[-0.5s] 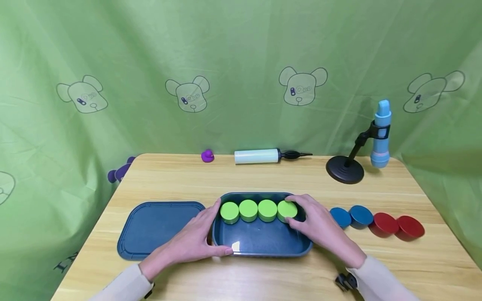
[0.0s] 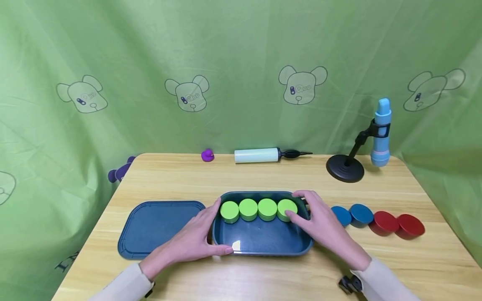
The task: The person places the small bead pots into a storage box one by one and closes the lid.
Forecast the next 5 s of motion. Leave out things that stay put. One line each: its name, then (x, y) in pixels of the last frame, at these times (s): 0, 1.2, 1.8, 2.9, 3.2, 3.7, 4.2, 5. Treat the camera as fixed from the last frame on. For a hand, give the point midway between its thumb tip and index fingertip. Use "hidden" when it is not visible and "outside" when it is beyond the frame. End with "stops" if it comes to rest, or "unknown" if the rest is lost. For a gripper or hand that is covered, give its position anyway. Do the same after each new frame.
red bead pot: (410, 227) (410, 227) (410, 227) (410, 227) (411, 227) (413, 227) (418, 221) (400, 213)
right hand: (300, 201) (347, 205) (384, 208) (416, 219) (416, 222) (418, 223) (416, 216) (403, 211)

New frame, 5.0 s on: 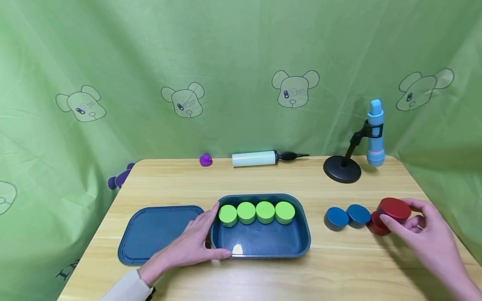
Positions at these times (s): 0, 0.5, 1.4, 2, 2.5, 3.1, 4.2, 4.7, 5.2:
red bead pot: (393, 212) (369, 210) (311, 209) (283, 213) (256, 221) (234, 234) (226, 235) stops
right hand: (399, 209) (375, 208) (318, 207) (291, 212) (264, 221) (245, 232) (244, 232) (247, 227) (264, 219)

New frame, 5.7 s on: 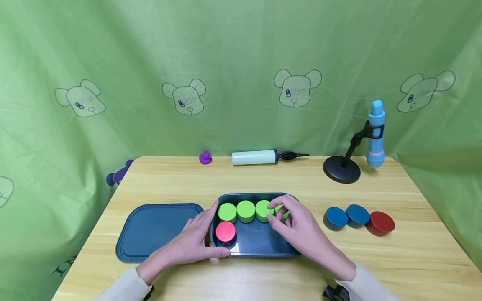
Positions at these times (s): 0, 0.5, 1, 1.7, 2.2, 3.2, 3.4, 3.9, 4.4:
red bead pot: (380, 223) (380, 223) (380, 223) (380, 223) (381, 223) (384, 214) (373, 214) (338, 209) (299, 215)
right hand: (279, 212) (312, 201) (359, 199) (392, 211) (389, 219) (390, 213) (381, 211) (345, 205) (306, 214)

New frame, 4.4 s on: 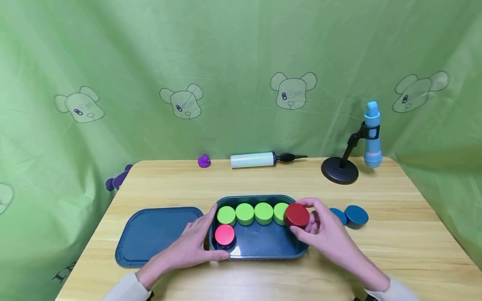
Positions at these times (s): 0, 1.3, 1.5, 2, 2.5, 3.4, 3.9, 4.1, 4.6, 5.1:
red bead pot: (297, 217) (249, 235) (248, 235) stops
right hand: (304, 216) (259, 234) (258, 234) (259, 233) (260, 230) (287, 214) (330, 201) (347, 198) (364, 200) (364, 215)

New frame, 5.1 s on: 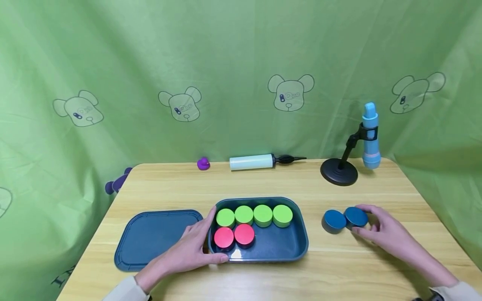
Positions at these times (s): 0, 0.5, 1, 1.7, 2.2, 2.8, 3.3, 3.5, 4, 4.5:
blue bead pot: (355, 218) (363, 215) (349, 209) (302, 217) (279, 229) (268, 236) stops
right hand: (363, 216) (371, 212) (357, 205) (309, 216) (287, 229) (277, 234) (278, 237) (279, 235) (279, 234) (283, 228)

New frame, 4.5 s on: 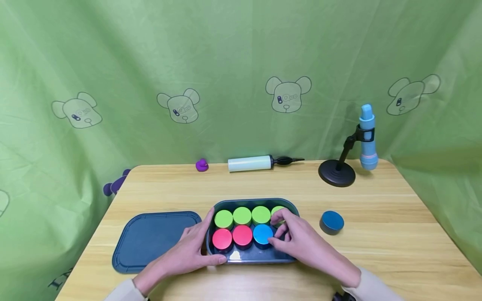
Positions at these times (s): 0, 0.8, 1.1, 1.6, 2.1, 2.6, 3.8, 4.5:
blue bead pot: (331, 222) (331, 222) (331, 222) (331, 222) (331, 222) (333, 218) (324, 209) (298, 220)
right hand: (281, 229) (318, 215) (331, 214) (340, 216) (340, 220) (341, 214) (332, 206) (305, 217)

